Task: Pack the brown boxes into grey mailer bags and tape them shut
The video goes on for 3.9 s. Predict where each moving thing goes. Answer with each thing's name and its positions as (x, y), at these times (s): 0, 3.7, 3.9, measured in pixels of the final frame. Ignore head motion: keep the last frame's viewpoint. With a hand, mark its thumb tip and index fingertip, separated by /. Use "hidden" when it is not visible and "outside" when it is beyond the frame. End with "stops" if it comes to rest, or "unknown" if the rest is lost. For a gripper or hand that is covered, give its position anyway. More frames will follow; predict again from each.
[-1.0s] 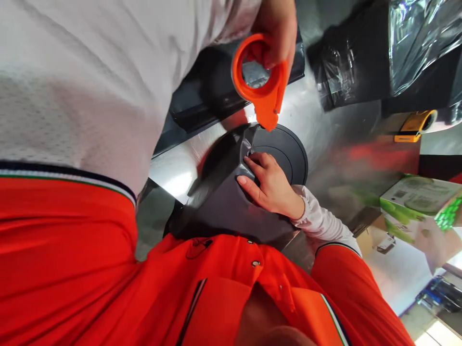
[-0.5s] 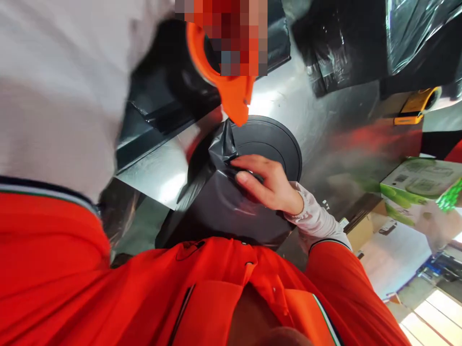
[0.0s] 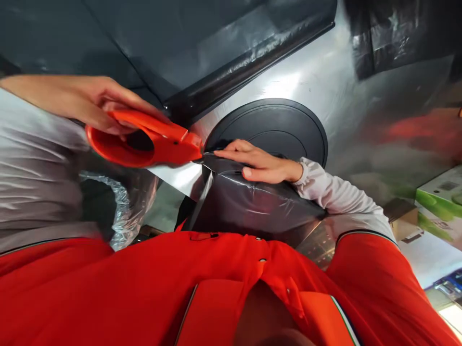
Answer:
orange tape dispenser: (143, 140) (188, 183) hidden
box wrapped in grey mailer bag: (253, 200) (274, 222) (254, 226)
left hand: (132, 119)/(151, 114) (181, 210)/(200, 189) unknown
right hand: (244, 179)/(210, 162) (338, 246)/(308, 220) (338, 247)/(312, 237)

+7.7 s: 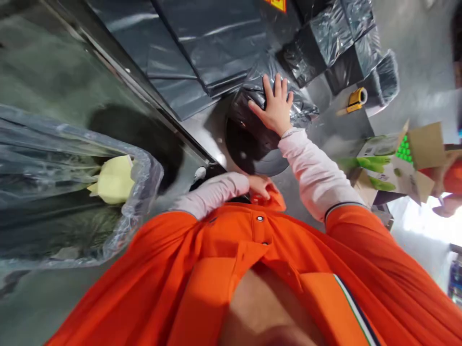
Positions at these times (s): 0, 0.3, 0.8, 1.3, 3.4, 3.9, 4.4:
orange tape dispenser: (269, 197) (228, 140) (202, 125) (202, 125) (202, 125) hidden hidden
box wrapped in grey mailer bag: (269, 108) (277, 106) (285, 88) (300, 100) (336, 132) (374, 87) (365, 86)
round black turntable: (256, 149) (256, 149) (256, 149) (256, 149) (256, 149) (256, 149) (257, 134)
left hand: (265, 179)/(272, 180) (229, 151)/(231, 136) (237, 125)/(238, 111) (259, 110)/(258, 107) (291, 123)/(288, 128) unknown
right hand: (247, 106)/(262, 79) (248, 109)/(272, 71) (268, 110)/(287, 73) (283, 106)/(302, 79) unknown

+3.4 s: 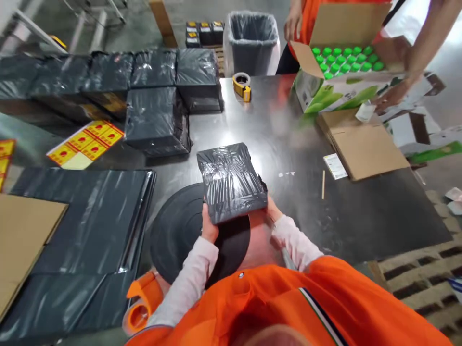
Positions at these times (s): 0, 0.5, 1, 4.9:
box wrapped in grey mailer bag: (231, 183) (205, 121) (196, 116) (200, 116)
brown cardboard box: (362, 144) (362, 144) (362, 144) (380, 141)
stack of flat brown boxes: (362, 147) (362, 147) (362, 147) (379, 144)
round black turntable: (196, 235) (196, 235) (198, 231) (201, 223)

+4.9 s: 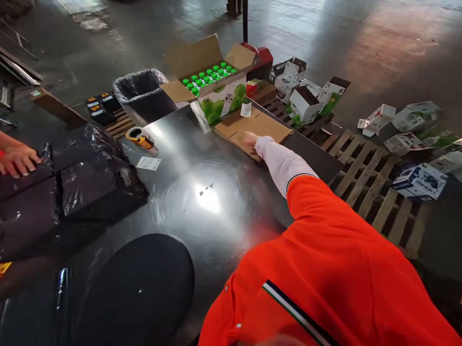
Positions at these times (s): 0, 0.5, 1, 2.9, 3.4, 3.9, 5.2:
brown cardboard box: (254, 130) (251, 136) (255, 138) (289, 156) (280, 152) (247, 185) (255, 201)
stack of flat brown boxes: (254, 133) (249, 141) (253, 147) (287, 162) (279, 150) stops
right hand: (236, 140)/(239, 138) (269, 132)/(277, 124) (271, 143)/(274, 140) (309, 153)/(309, 151) (291, 151)/(278, 149) (248, 179)/(236, 162) (276, 208)/(277, 201)

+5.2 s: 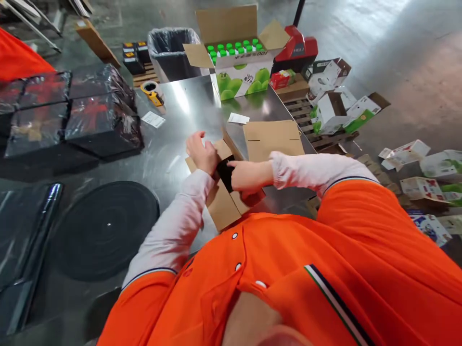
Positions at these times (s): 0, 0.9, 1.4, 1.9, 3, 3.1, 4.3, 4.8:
orange tape dispenser: hidden hidden hidden hidden (166, 218) (154, 214) (194, 133) (201, 173)
brown cardboard box: (224, 183) (208, 177) (211, 174) (213, 174) (211, 172) (211, 173) hidden (217, 168)
left hand: (207, 144)/(209, 136) (196, 224)/(197, 205) (200, 216)/(201, 198) (205, 214)/(204, 202) (174, 221)/(159, 216) (164, 216)/(143, 211) (208, 119)/(192, 125) (210, 176)/(196, 165)
right hand: (243, 198)/(248, 191) (197, 227)/(178, 203) (197, 227)/(181, 200) (200, 227)/(183, 198) (204, 236)/(180, 206) (203, 238)/(179, 207) unknown

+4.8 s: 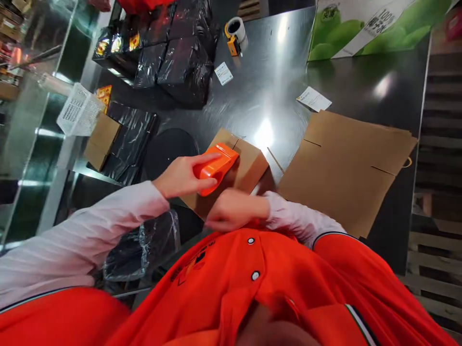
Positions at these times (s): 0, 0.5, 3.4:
orange tape dispenser: (215, 167) (195, 206) hidden
brown cardboard box: (230, 171) (231, 168) (214, 151)
left hand: (213, 180)/(215, 156) (186, 224)/(199, 197) unknown
right hand: (203, 208)/(209, 209) (221, 127)/(243, 131) (198, 179)/(188, 149)

